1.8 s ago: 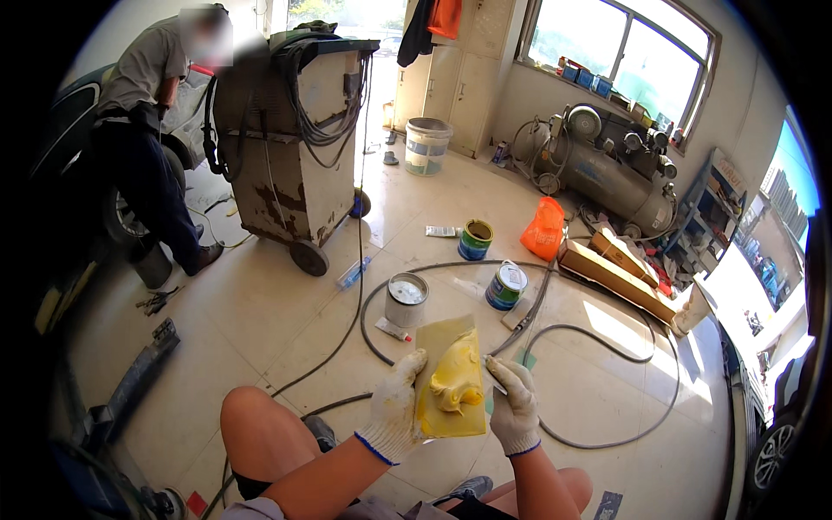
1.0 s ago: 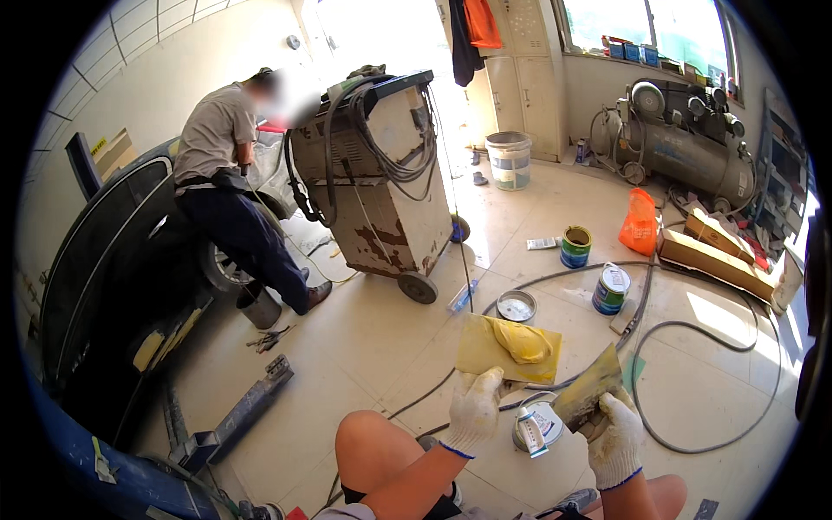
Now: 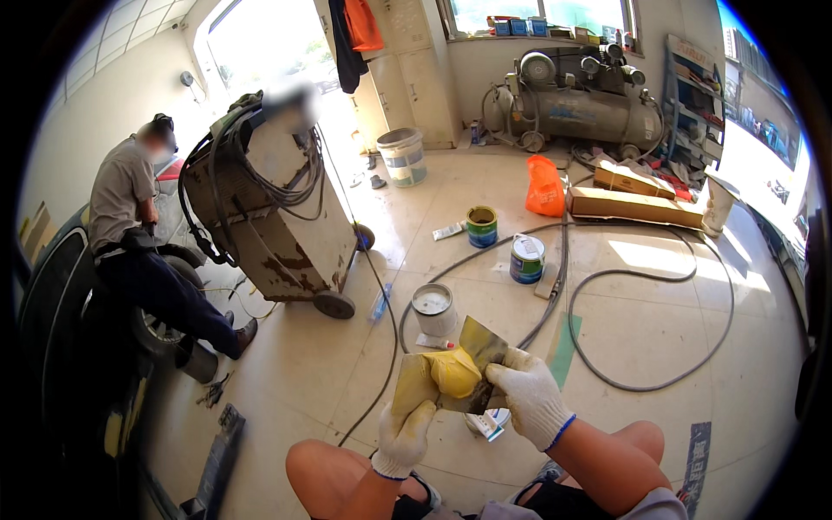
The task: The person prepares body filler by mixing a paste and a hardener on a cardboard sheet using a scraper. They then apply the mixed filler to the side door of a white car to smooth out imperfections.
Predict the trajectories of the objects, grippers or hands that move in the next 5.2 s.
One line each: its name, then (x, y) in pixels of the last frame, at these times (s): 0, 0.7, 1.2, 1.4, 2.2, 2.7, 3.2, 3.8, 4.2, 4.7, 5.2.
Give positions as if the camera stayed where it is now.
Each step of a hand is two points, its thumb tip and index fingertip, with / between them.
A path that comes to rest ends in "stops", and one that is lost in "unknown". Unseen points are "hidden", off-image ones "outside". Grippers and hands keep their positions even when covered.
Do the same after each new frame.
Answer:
rectangular mixing board with yellow filler: (424, 381) (436, 386) (453, 389) (449, 391) (451, 397) (433, 385) (439, 384) (454, 376) (389, 311) (462, 381) (443, 378)
flat metal scraper: (476, 364) (475, 366) (471, 377) (481, 366) (511, 354) (507, 355) (466, 407) (466, 385) (489, 374) (521, 338) (489, 398)
left hand: (427, 404)/(431, 381) (413, 385)/(434, 369) (426, 382)/(455, 371) (419, 383)/(448, 370) (421, 377)/(447, 369) (406, 363)/(435, 357) (416, 362)/(432, 361) (436, 352)/(453, 354) (359, 299)/(385, 285) (428, 362)/(456, 353) (418, 352)/(435, 351)
right hand: (489, 370)/(476, 356) (479, 384)/(476, 358) (489, 393)/(479, 383) (497, 384)/(484, 374) (526, 346)/(510, 340) (524, 374)/(511, 355) (499, 425)/(472, 419) (492, 405)/(468, 385) (516, 393)/(484, 377) (532, 370)/(510, 353) (517, 406)/(484, 400)

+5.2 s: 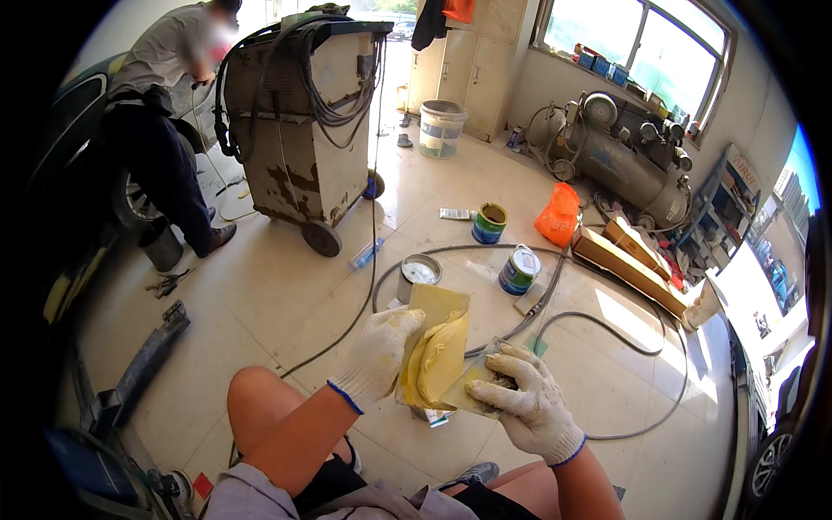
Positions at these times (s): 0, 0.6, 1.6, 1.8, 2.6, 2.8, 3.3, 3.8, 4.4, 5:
rectangular mixing board with yellow filler: (433, 347) (454, 318) (415, 336) (433, 335) (471, 341) (450, 349) (434, 342) (459, 316) (469, 283) (461, 349)
flat metal scraper: (477, 382) (465, 363) (494, 361) (457, 372) (505, 332) (521, 331) (465, 377) (472, 346) (477, 362) (506, 327)
left hand: (419, 313)/(433, 318) (438, 294)/(451, 307) (403, 302)/(421, 304) (413, 305)/(429, 307) (425, 312)/(457, 307) (423, 323)/(455, 321) (419, 315)/(433, 315) (446, 301)/(463, 311) (449, 258)/(468, 266) (425, 323)/(457, 320)
right hand: (497, 399)/(476, 382) (486, 391)/(459, 365) (504, 386)/(489, 368) (482, 399)/(460, 384) (504, 362)/(513, 325) (520, 361)/(515, 337) (490, 398)/(467, 385) (489, 375)/(466, 347) (496, 393)/(470, 366) (514, 355)/(504, 331)

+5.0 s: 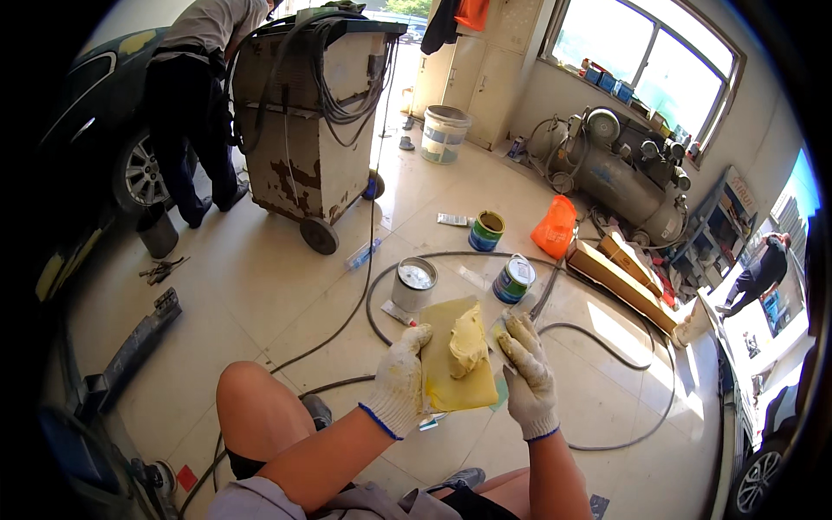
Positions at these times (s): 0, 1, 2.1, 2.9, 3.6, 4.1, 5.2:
rectangular mixing board with yellow filler: (456, 355) (458, 305) (426, 345) (396, 270) (427, 342) (456, 314) (468, 350)
flat metal scraper: (502, 335) (471, 369) (470, 384) (529, 314) (496, 352) (458, 360) hidden
left hand: (423, 327)/(454, 326) (440, 280)/(454, 291) (415, 310)/(431, 312) (357, 243)/(387, 240) (408, 308)/(423, 309) (445, 293)/(459, 302) (443, 316)/(460, 315)
right hand: (509, 363)/(500, 339) (484, 400)/(462, 377) (486, 408)/(462, 395) (531, 346)/(532, 311) (504, 378)/(489, 359) (473, 380)/(462, 360) (498, 349)/(479, 346)

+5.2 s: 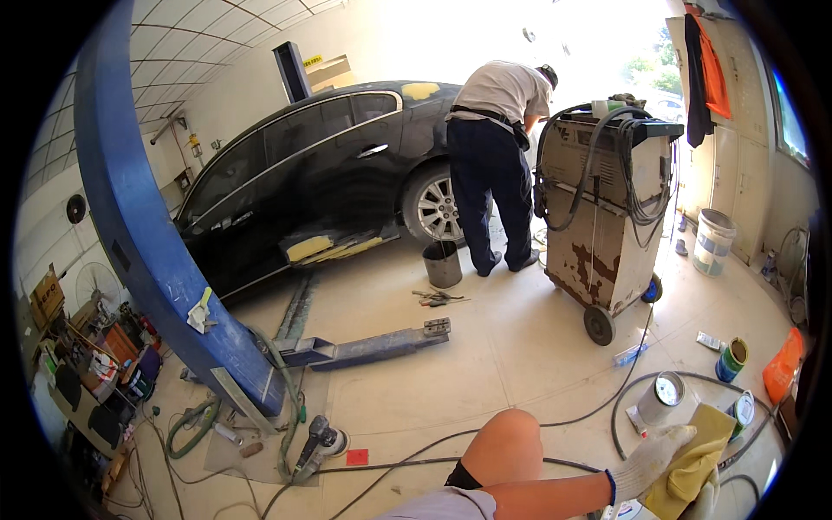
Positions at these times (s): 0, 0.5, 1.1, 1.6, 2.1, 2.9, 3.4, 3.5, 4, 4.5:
rectangular mixing board with yellow filler: (689, 461) (668, 412) (657, 443) (643, 473) (660, 456) (766, 414) hidden hidden hidden hidden
flat metal scraper: hidden (685, 474) (685, 465) (697, 459) (687, 467) (753, 463) hidden hidden hidden hidden
left hand: (687, 428)/(697, 431) (649, 423)/(656, 390) (638, 457)/(657, 429) (634, 470)/(659, 453) (655, 438)/(675, 439) (769, 385)/(771, 396) unknown
right hand: (705, 469)/(693, 464) (693, 489)/(692, 476) (691, 473)/(684, 467) (702, 471)/(700, 454) (674, 489)/(692, 464) (762, 454)/(758, 450) unknown

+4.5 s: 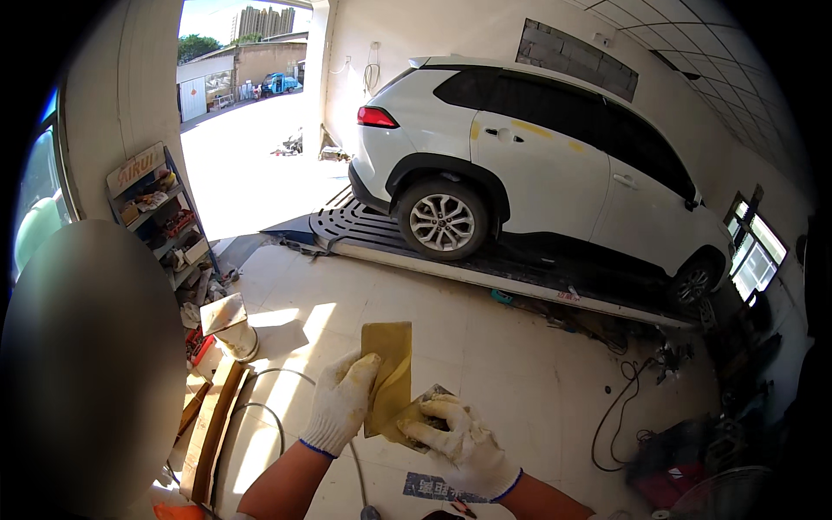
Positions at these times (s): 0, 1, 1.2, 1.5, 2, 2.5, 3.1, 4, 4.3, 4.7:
rectangular mixing board with yellow filler: (386, 378) (462, 231) (459, 215) (455, 193) (426, 136) (458, 189) (448, 199) (466, 193) (459, 188) (454, 184)
flat metal scraper: (417, 419) (499, 236) (476, 230) (463, 189) (462, 155) (483, 178) (469, 197) (478, 183) (469, 190) (472, 195)
left hand: (372, 360)/(386, 360) (451, 216)/(458, 221) (451, 200)/(458, 205) (455, 181)/(460, 189) (414, 129)/(420, 130) (448, 177)/(456, 182) (444, 187)/(450, 194) (454, 183)/(464, 188) (451, 175)/(458, 181) (450, 172)/(455, 179)
right hand: (430, 448)/(407, 428) (505, 254)/(498, 238) (487, 245)/(477, 231) (473, 200)/(464, 189) (468, 168)/(462, 153) (485, 191)/(481, 175) (475, 209)/(470, 196) (475, 198)/(475, 182) (474, 201)/(469, 189) (479, 206)/(471, 193)

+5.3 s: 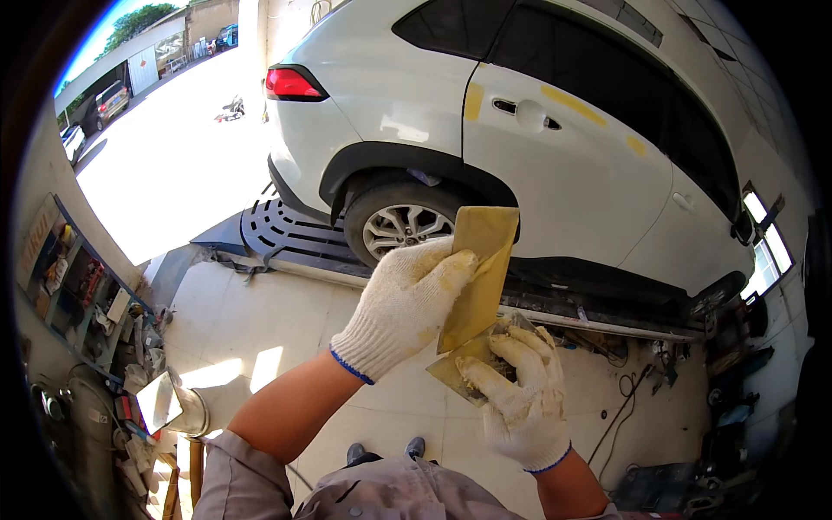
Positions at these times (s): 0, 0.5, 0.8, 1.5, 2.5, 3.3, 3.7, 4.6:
rectangular mixing board with yellow filler: (478, 276) (465, 332) (433, 328) (403, 292) (402, 233) (384, 170) (359, 131) (442, 117)
flat metal scraper: (476, 360) (498, 319) (472, 347) (417, 326) (446, 226) (412, 154) (378, 125) (470, 107)
left hand: (465, 261)/(474, 257) (436, 308)/(455, 304) (410, 294)/(429, 294) (396, 267)/(414, 269) (381, 213)/(396, 219) (371, 155)/(382, 161) (348, 121)/(362, 127) (432, 100)/(443, 113)
right hand: (493, 395)/(471, 370) (497, 348)/(499, 326) (494, 372)/(479, 360) (438, 361)/(410, 335) (463, 217)/(452, 211) (417, 167)/(416, 166) (440, 126)/(452, 101) (478, 125)/(483, 117)

